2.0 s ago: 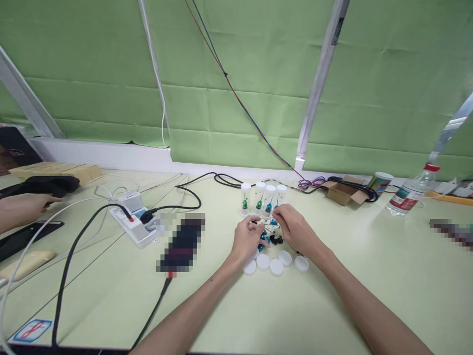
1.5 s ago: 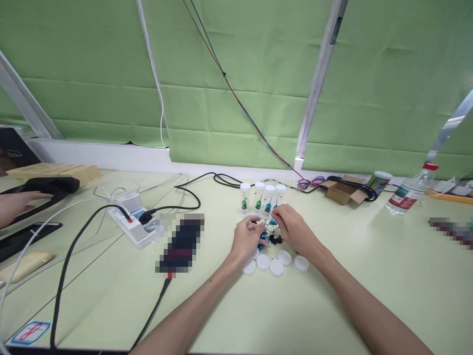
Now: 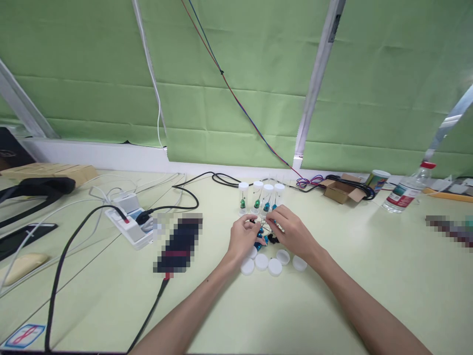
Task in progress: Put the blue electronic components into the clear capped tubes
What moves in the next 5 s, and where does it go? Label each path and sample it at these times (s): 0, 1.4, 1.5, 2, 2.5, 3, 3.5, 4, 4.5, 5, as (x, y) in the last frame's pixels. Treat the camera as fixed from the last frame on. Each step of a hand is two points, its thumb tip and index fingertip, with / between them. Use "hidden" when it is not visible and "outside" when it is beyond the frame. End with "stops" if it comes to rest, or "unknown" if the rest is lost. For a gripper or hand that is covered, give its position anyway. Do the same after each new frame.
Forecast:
blue electronic component with wire leads: (260, 233) (259, 234) (259, 233) (259, 228) (259, 224) stops
left hand: (263, 222)/(259, 219) (259, 225)/(257, 218) (259, 225)/(256, 218) (259, 218)/(256, 212) (262, 224)/(256, 209) stops
right hand: (271, 220)/(266, 225) (266, 227)/(257, 229) (266, 227)/(258, 230) (269, 222)/(264, 224) (271, 220)/(266, 225) (268, 222)/(264, 225) (267, 223)/(261, 222) (265, 226)/(258, 227) (264, 225)/(260, 225) (265, 223)/(264, 224)

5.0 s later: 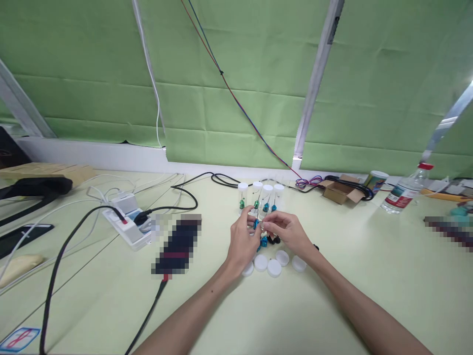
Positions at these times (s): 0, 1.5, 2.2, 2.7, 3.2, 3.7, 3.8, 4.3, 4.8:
right hand: (264, 224)/(264, 225) (270, 213)/(268, 226) (271, 213)/(265, 225) (272, 214)/(263, 223) (270, 217)/(258, 220) (268, 220)/(258, 221) (267, 221)/(259, 222) (264, 226)/(260, 224) (264, 223)/(263, 227)

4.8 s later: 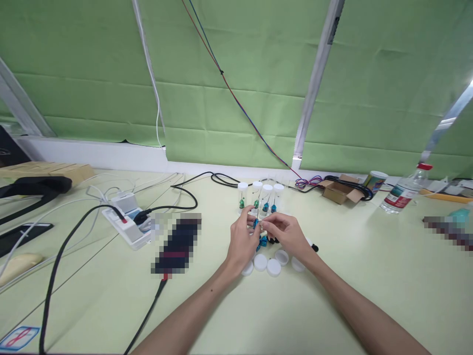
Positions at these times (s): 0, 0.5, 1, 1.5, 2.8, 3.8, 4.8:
right hand: (264, 223)/(263, 227) (266, 220)/(264, 228) (267, 220)/(265, 221) (266, 224)/(261, 221) (266, 223)/(270, 234) (265, 223)/(267, 226) (265, 224)/(260, 225)

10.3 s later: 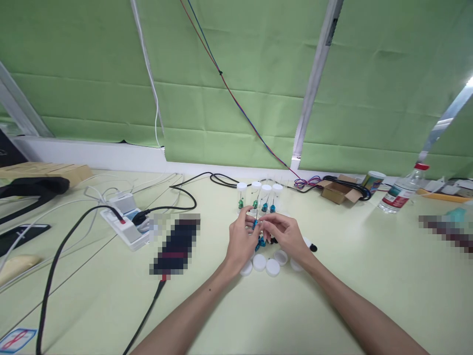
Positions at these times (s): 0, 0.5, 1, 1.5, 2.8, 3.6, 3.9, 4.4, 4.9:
right hand: (264, 223)/(260, 223) (264, 224)/(261, 224) (266, 221)/(266, 230) (267, 219)/(267, 229) (265, 224)/(263, 222) (266, 222)/(267, 229) (266, 222)/(271, 233) (266, 223)/(266, 226) (266, 222)/(259, 219)

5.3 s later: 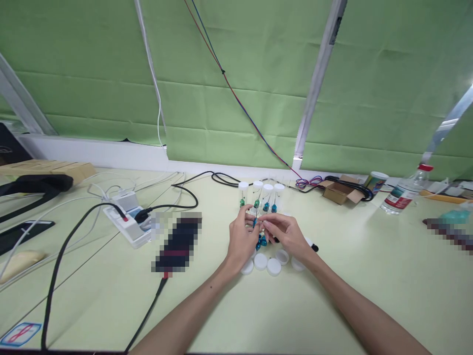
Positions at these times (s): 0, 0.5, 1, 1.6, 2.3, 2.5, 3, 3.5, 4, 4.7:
right hand: (267, 222)/(258, 221) (268, 220)/(259, 222) (264, 224)/(261, 223) (263, 224)/(263, 226) (267, 219)/(266, 227) (268, 219)/(267, 226) (267, 220)/(264, 218) (265, 223)/(264, 218) (267, 220)/(266, 225) (266, 223)/(261, 221)

